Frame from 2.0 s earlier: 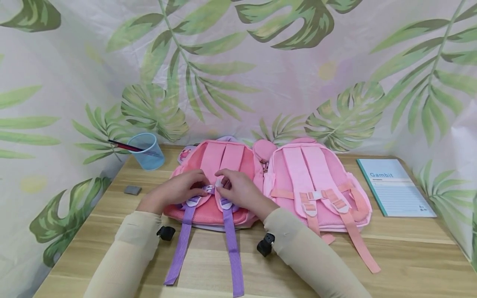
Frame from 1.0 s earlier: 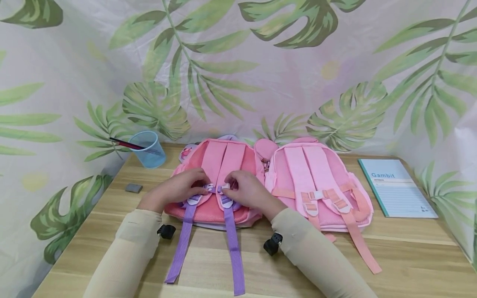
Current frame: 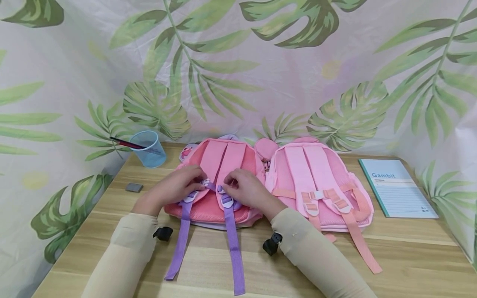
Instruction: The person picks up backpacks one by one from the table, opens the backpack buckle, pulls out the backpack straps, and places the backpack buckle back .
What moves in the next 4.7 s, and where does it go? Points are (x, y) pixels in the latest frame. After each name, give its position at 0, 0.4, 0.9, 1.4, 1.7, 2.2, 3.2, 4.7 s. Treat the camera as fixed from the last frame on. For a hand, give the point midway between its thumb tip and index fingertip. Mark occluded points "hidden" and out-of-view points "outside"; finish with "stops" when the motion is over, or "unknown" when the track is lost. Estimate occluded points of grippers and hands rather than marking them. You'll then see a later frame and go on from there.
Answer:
left hand: (197, 183) (194, 180) (193, 177) (192, 176) (190, 175) stops
right hand: (216, 185) (207, 185) (203, 183) (202, 180) (201, 177) (202, 170) (197, 170) (201, 172)

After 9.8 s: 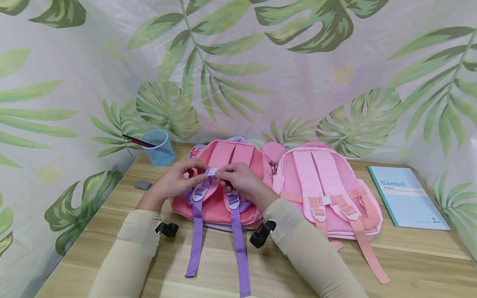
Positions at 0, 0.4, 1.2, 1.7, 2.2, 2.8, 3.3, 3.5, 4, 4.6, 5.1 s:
left hand: (200, 174) (200, 174) (201, 174) (200, 174) (201, 176) (203, 179) (203, 183) stops

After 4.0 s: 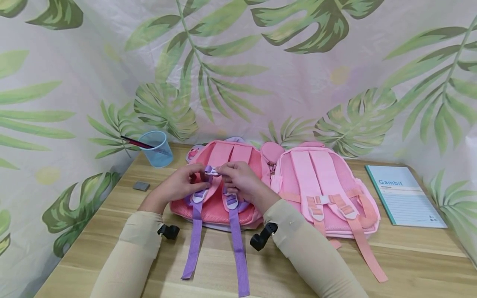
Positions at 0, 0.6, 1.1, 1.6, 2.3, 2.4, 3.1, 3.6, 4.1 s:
left hand: (202, 182) (202, 182) (203, 184) (202, 171) (201, 170) (201, 170) (202, 170) (203, 172) (204, 174)

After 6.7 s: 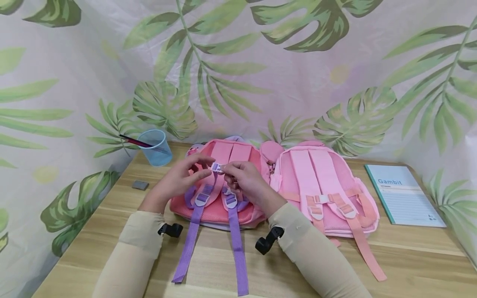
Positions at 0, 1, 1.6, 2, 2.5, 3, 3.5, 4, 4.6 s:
left hand: (204, 168) (205, 171) (208, 172) (208, 172) (209, 173) (206, 185) stops
right hand: (213, 170) (214, 174) (213, 175) (216, 173) (213, 170) (214, 171) (215, 172) (218, 168) (223, 167)

